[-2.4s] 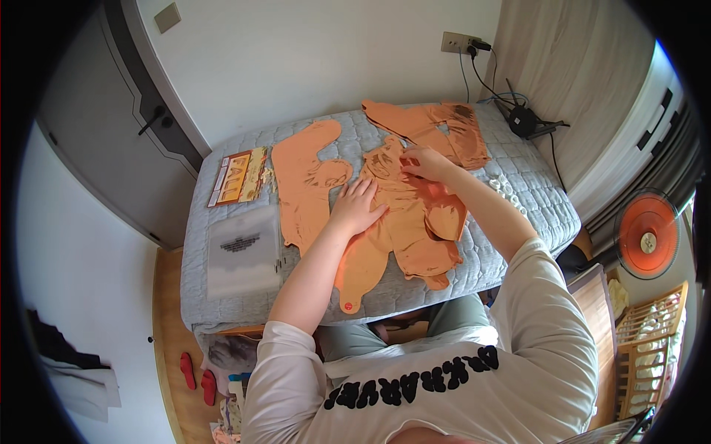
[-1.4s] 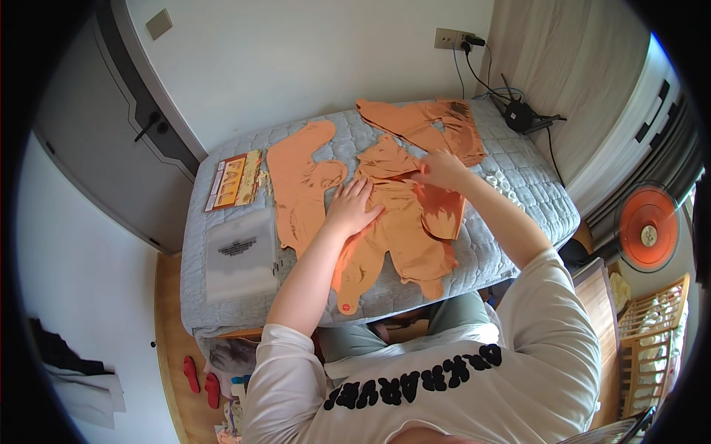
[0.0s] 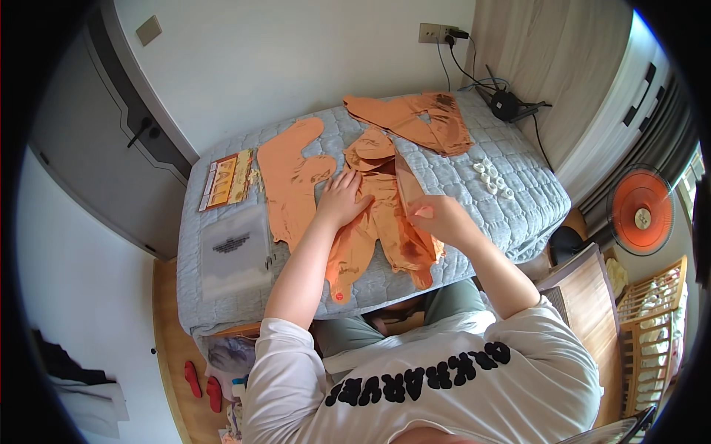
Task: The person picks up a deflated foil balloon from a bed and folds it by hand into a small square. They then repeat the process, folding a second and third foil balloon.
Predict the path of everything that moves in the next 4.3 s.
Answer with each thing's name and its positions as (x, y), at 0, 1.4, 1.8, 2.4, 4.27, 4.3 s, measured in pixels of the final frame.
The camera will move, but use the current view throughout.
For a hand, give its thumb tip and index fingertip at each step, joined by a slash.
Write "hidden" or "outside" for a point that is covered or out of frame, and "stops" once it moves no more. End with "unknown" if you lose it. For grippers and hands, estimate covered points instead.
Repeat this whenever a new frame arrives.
right hand: (414, 218)/(415, 210) (388, 182)/(388, 158) (380, 192)/(371, 171) (373, 185)/(375, 165) (380, 199)/(385, 170) (380, 199)/(385, 170)

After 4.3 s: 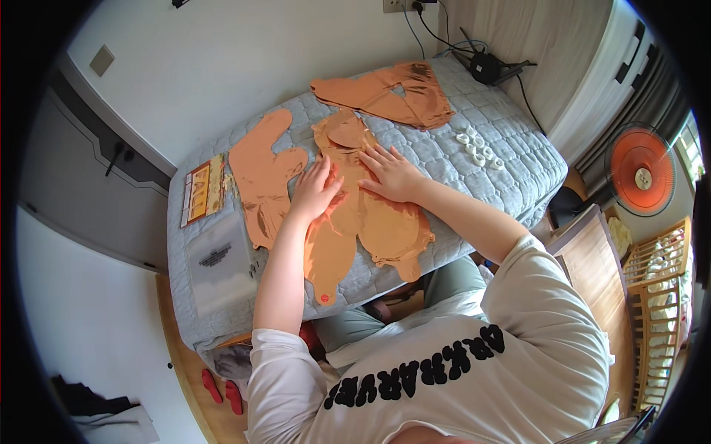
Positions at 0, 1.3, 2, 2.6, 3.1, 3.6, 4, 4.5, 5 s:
left hand: (342, 179)/(329, 155) (358, 126)/(359, 116) (370, 138)/(368, 131) (376, 140)/(367, 131) (376, 141)/(366, 124) (372, 131)/(370, 126) (400, 217)/(402, 207) (402, 215)/(412, 202) (371, 225)/(382, 212)

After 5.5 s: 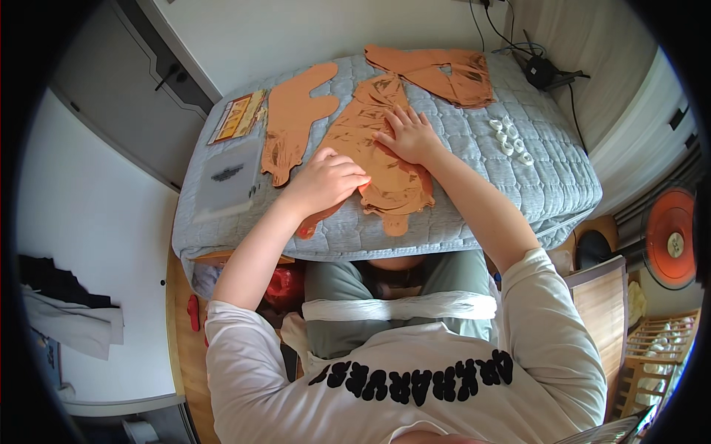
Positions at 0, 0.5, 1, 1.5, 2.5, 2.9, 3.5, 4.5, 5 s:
rose gold foil letter balloon: (367, 152) (365, 149) (369, 145) (372, 147) (365, 157) (367, 150) (385, 155) (394, 153) (390, 152)
left hand: (355, 188)/(366, 180) (389, 185)/(397, 171) (393, 194)/(385, 148) (392, 198)/(378, 140) (382, 235)/(383, 213) (307, 223)/(304, 244) (362, 188)/(351, 181) (390, 149)/(374, 118) (380, 144)/(378, 122)

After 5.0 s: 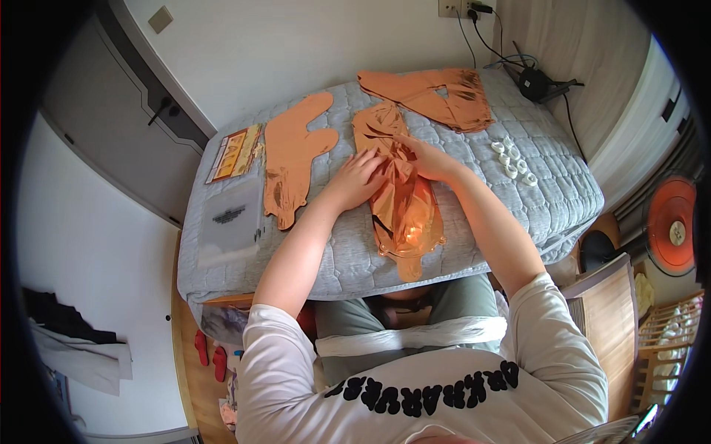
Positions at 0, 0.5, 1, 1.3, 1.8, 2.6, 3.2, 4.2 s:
left hand: (386, 177)/(381, 153) (395, 189)/(393, 155) (395, 203)/(394, 160) (396, 195)/(395, 155) (387, 191)/(396, 156) (372, 167)/(362, 139) (369, 180)/(361, 138) (373, 181)/(364, 128)
right hand: (403, 163)/(395, 137) (410, 164)/(401, 138) (402, 157)/(396, 147) (410, 223)/(397, 213) (397, 217)/(380, 211) (393, 222)/(373, 215) (391, 233)/(370, 219) (391, 231)/(368, 217)

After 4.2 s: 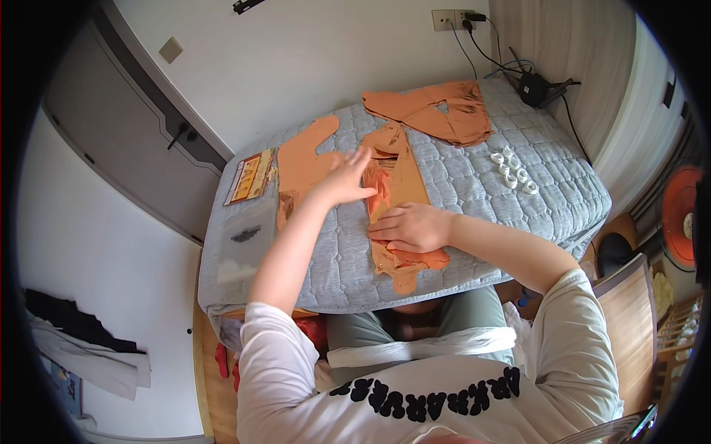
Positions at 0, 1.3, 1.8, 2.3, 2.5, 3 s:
left hand: (378, 199)/(368, 149) (408, 210)/(404, 176) (414, 226)/(405, 175) (405, 205)/(405, 173) unknown
right hand: (393, 247)/(372, 234) (427, 195)/(418, 185) (442, 224)/(428, 221) (414, 229)/(405, 217) (420, 233)/(409, 223) (439, 223)/(411, 208)

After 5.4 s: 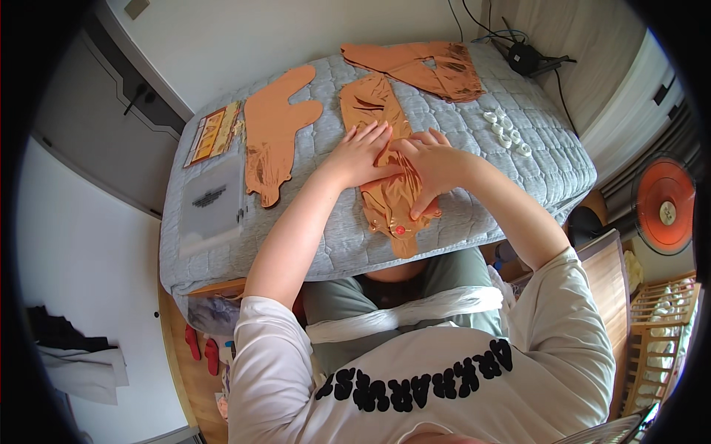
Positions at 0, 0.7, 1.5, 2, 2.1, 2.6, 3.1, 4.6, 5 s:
rose gold foil letter balloon: (389, 160) (390, 158) (392, 192) (391, 194) (392, 194) (394, 196) (394, 200) (389, 159) (387, 157)
right hand: (420, 217)/(398, 146) (433, 163)/(417, 158) (436, 223)/(416, 201) (432, 232)/(412, 217) (432, 233)/(413, 218) (436, 239)/(418, 221) (443, 226)/(429, 211) (416, 197)/(415, 195) (409, 188)/(413, 192)

